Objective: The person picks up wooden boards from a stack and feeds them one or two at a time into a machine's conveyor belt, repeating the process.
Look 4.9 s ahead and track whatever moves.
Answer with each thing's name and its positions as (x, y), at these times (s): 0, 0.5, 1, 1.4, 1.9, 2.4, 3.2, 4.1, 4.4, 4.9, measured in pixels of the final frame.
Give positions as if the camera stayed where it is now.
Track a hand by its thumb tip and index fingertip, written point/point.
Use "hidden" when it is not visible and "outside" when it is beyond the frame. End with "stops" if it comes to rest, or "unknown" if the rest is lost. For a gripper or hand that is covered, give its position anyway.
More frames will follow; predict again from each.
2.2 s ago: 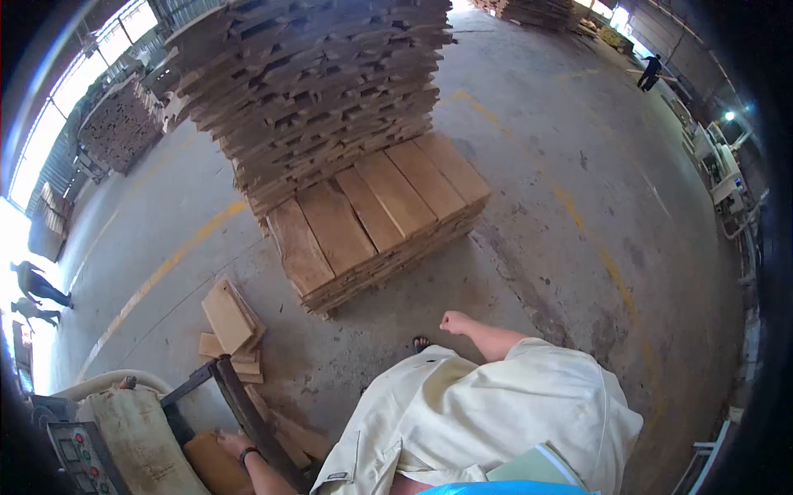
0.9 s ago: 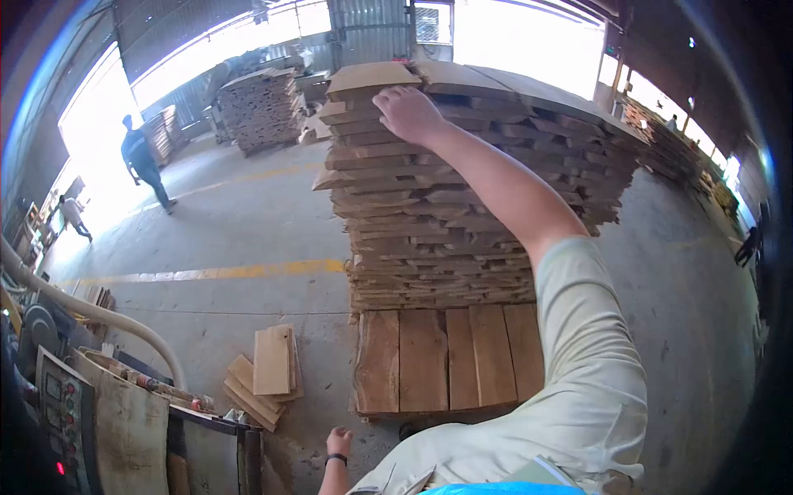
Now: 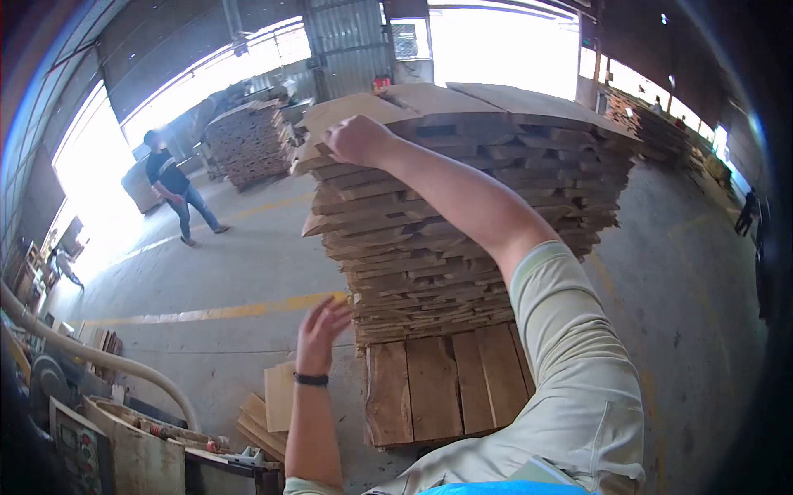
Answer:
wooden board with frayed bark: (347, 115) (354, 121) (353, 132) (338, 139) (326, 152) (326, 151) (284, 186) outside outside outside
narrow wooden board: hidden hidden hidden (427, 124) (433, 129) (382, 121) (370, 143) (387, 314) (425, 411) (389, 474)
bark-edged wooden board: (434, 99) (434, 99) (434, 99) (420, 102) (413, 105) (441, 108) (345, 150) (345, 150) (345, 150) hidden
left hand: (327, 313)/(333, 300) (282, 204)/(320, 198) (335, 149)/(340, 152) (302, 166)/(310, 166) (285, 180)/(293, 178) (286, 182)/(295, 179) (220, 231)/(237, 225) outside outside outside
right hand: (333, 155)/(336, 140) (345, 176)/(343, 158) (472, 111)/(474, 116) (459, 107)/(455, 112) (469, 110)/(464, 114) (450, 121)/(444, 139) (402, 158)/(376, 159) (477, 338)/(465, 315) (476, 399)/(470, 386) (426, 468)/(431, 469)

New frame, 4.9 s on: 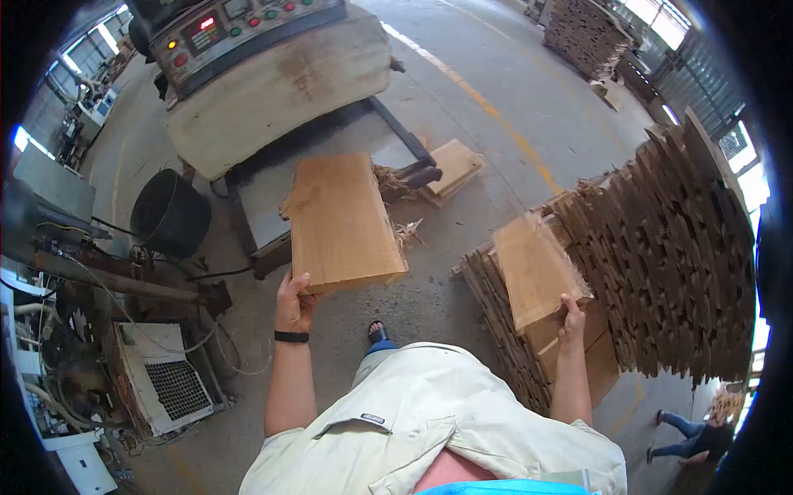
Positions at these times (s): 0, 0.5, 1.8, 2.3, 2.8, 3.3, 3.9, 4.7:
wooden board with frayed bark: (343, 220) (275, 208) (279, 170) (280, 153) (282, 146) (279, 141) (274, 135) hidden
narrow wooden board: (540, 269) (412, 154) (379, 146) (379, 148) (358, 169) (330, 187) (308, 177) (308, 158)
left hand: (306, 275)/(308, 257) (267, 272)/(268, 259) (285, 228)/(284, 206) (294, 195)/(290, 174) (296, 175)/(292, 156) (280, 173)/(273, 162) (314, 242)/(304, 223) (314, 230)/(313, 205)
right hand: (564, 296)/(566, 299) (459, 212)/(466, 198) (441, 213)/(430, 190) (441, 212)/(431, 194) (413, 246)/(399, 230) (372, 270)/(355, 254) (332, 257)/(317, 242) (343, 217)/(333, 193)

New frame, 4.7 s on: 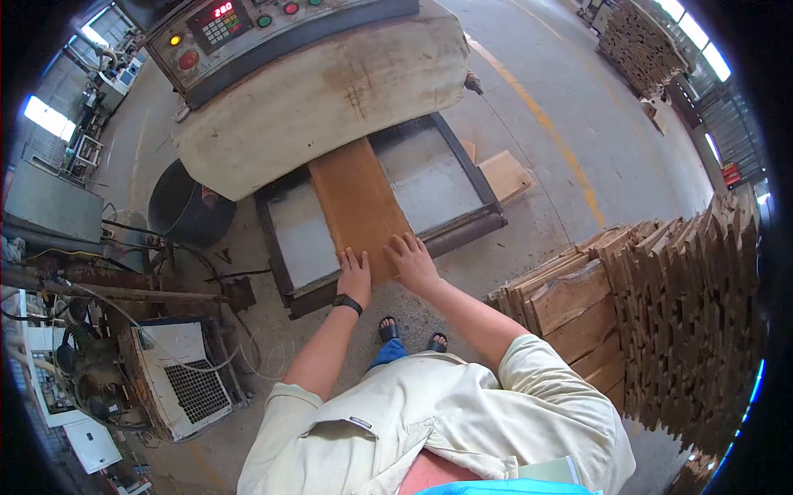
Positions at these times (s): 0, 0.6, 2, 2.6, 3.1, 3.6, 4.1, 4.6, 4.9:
narrow wooden board: (362, 210) (355, 192) (361, 189) (360, 201) hidden hidden hidden hidden hidden
left hand: (360, 280)/(361, 251) (354, 259)/(351, 227) (355, 221)/(357, 186) (472, 350)/(476, 338) (500, 337)/(505, 326) (558, 328)/(556, 314) (644, 349)/(643, 337) (740, 382)/(741, 379) (738, 382)/(740, 369)
right hand: (396, 275)/(387, 247) (385, 238)/(376, 219) (447, 432)/(448, 432) (491, 461)/(495, 459) (659, 429)/(665, 423) unknown

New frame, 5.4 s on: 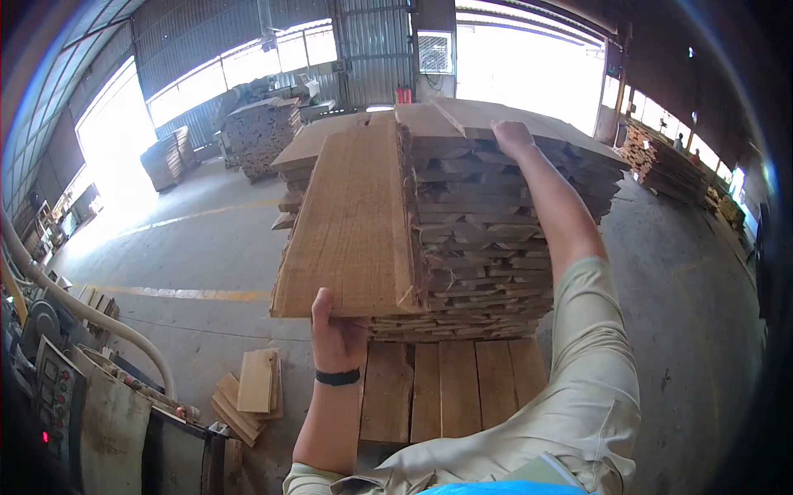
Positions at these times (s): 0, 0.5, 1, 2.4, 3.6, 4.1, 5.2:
bark-edged wooden board: (353, 217) (341, 225) (303, 286) outside hidden outside outside
wide wooden board: (496, 120) (512, 134) (508, 145) outside (180, 491) (168, 485) (153, 469)
left hand: (320, 290)/(333, 267) (316, 301)/(327, 277) (284, 368)/(290, 338) unknown
right hand: (501, 135)/(495, 126) (556, 170)/(558, 168) (541, 167)/(537, 161) outside outside (194, 494)/(179, 486) outside

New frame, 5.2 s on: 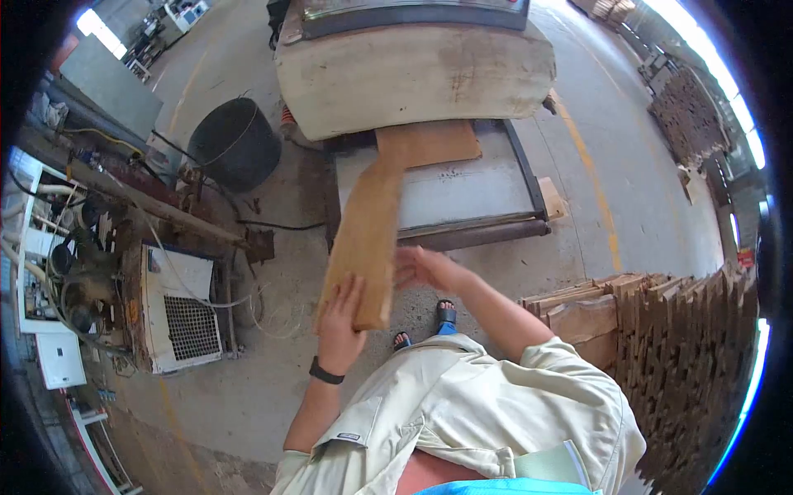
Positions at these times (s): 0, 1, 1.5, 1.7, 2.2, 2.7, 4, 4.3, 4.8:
bark-edged wooden board: (365, 241) (442, 193) (453, 179) (451, 174) (448, 162) (444, 156) (446, 164) (446, 164) hidden
left hand: (364, 327)/(361, 286) (448, 279)/(462, 241) (451, 256)/(463, 216) unknown
right hand: (413, 250)/(391, 251) (479, 251)/(484, 242) (496, 271)/(494, 267) (498, 269)/(496, 267) (502, 280)/(503, 278) (505, 318)/(508, 318) (487, 454)/(487, 454) (497, 459)/(498, 458) (678, 445)/(682, 443)

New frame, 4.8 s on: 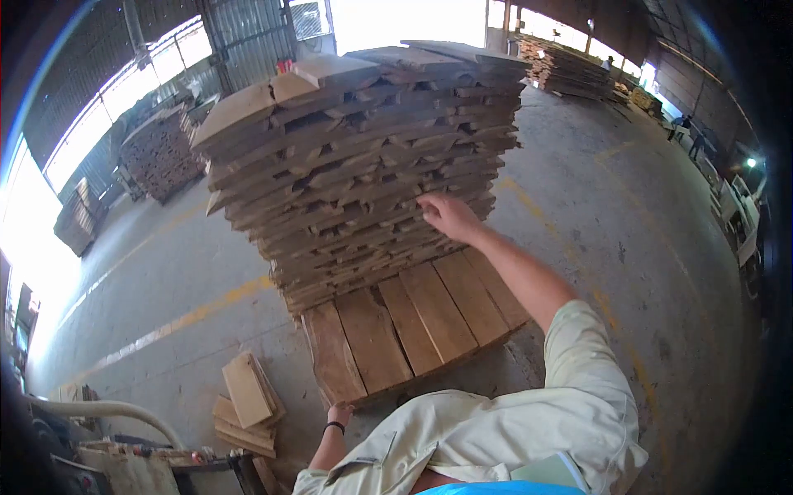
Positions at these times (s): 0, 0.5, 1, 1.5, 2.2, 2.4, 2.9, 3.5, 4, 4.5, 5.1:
broad smooth wooden board: (465, 52) (465, 52) (483, 47) (504, 53) (504, 55) (513, 58) (531, 126) (467, 292) (328, 494) outside outside
left hand: (351, 407)/(345, 404) (352, 431)/(351, 431) (376, 384)/(372, 385) (367, 321)/(363, 315) (434, 78)/(431, 82) (464, 80)/(468, 88) (495, 157)/(497, 148) (426, 357)/(429, 329) outside outside outside
right hand: (427, 217)/(423, 203) (432, 75)/(426, 64) (478, 56)/(476, 55) (491, 66)/(489, 63) (509, 76)/(500, 59) (515, 81)/(506, 64) (537, 194)/(529, 169) (488, 392)/(475, 357) (417, 485)/(379, 492) outside outside

